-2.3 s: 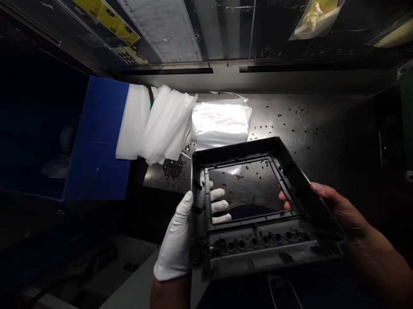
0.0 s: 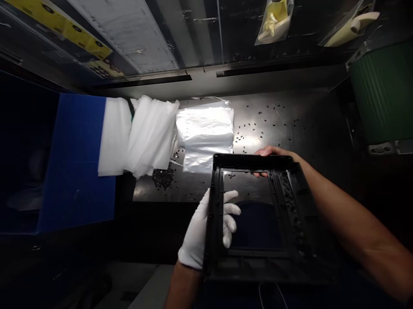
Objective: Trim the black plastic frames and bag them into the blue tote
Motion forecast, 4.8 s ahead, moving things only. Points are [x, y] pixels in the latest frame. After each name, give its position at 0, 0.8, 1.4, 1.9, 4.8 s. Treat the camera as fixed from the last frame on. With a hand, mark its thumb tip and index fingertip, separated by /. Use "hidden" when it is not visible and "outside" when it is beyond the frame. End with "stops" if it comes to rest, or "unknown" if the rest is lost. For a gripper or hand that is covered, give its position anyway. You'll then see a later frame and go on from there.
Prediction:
black plastic frame: [265, 216] [268, 222] [242, 208] [235, 207] [251, 201]
left hand: [211, 190]/[235, 194] [224, 213]/[230, 197] [206, 208]/[212, 190] [202, 204]/[208, 186] [194, 197]/[212, 188]
right hand: [257, 155]/[254, 167] [261, 154]/[259, 169] [298, 167]/[278, 187] [295, 196]/[274, 186] [293, 189]/[282, 185]

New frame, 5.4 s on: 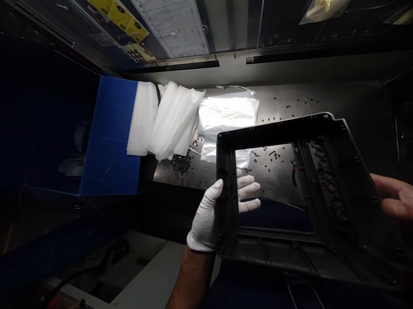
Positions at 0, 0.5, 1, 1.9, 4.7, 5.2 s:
black plastic frame: [297, 196] [278, 197] [273, 198] [270, 204] [229, 199] [219, 195]
left hand: [225, 178]/[244, 173] [218, 177]/[235, 171] [222, 176]/[232, 175] [220, 184]/[230, 181] [187, 189]/[201, 180] [177, 189]/[193, 180]
right hand: [362, 198]/[333, 180] [355, 190]/[322, 179] [335, 187]/[309, 183] [323, 192]/[308, 194] unknown

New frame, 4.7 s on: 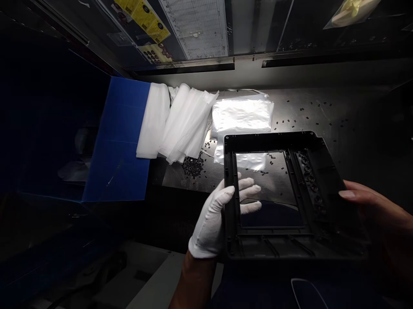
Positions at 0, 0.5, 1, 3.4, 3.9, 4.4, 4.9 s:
black plastic frame: [284, 196] [270, 193] [259, 194] outside [400, 212] [361, 189] [394, 189]
left hand: [233, 186]/[243, 177] [219, 187]/[232, 178] [212, 193]/[224, 180] [354, 206]/[364, 203] [349, 203]/[356, 200] [329, 182]/[316, 175] [365, 190]/[346, 188]

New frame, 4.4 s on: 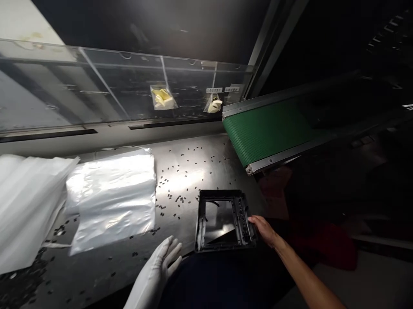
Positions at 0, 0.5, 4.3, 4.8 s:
black plastic frame: [223, 221] [255, 202] hidden hidden
left hand: [164, 245]/[169, 234] [204, 231]/[204, 230] unknown
right hand: [248, 216]/[248, 221] [269, 208]/[269, 210] unknown

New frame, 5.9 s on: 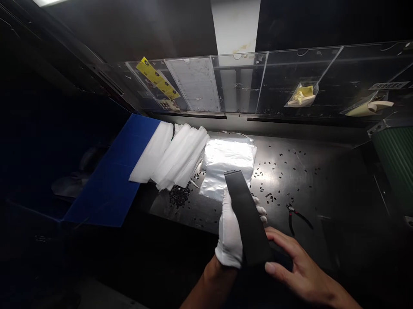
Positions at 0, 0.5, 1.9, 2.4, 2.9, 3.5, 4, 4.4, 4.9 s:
black plastic frame: [247, 219] [251, 219] [249, 223] [252, 215] [249, 211] [244, 224] [246, 208] [254, 205] [264, 219]
left hand: [232, 188]/[253, 196] [242, 189]/[256, 196] [237, 202]/[259, 205] [233, 235]/[257, 234] [223, 209]/[246, 218] [222, 181]/[253, 192] [230, 196]/[260, 201] [245, 223]/[253, 221] [258, 237]/[271, 237]
right hand: [269, 266]/[259, 238] [271, 265]/[263, 241] [276, 216]/[264, 210] [270, 191]/[251, 204] [262, 218]/[248, 216] [254, 246]/[242, 222] [258, 244]/[249, 215] [275, 229]/[260, 204] [282, 223]/[264, 199]

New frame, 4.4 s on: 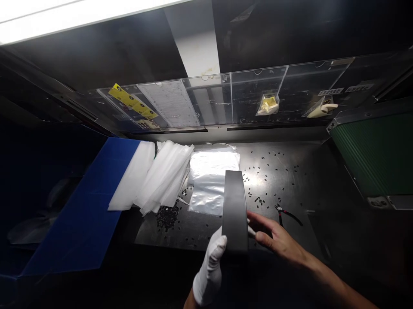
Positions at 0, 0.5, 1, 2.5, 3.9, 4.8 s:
black plastic frame: [235, 215] [244, 228] [241, 222] [239, 215] [241, 205] [250, 219]
left hand: [226, 236]/[234, 232] [239, 248]/[254, 244] [268, 266]/[268, 246] [208, 225]/[223, 217] [205, 233]/[219, 221] [210, 251]/[224, 232]
right hand: [256, 236]/[243, 212] [257, 229]/[242, 207] [257, 213]/[252, 212] [293, 216]/[275, 216] [277, 236]/[268, 227] [286, 226]/[291, 216]

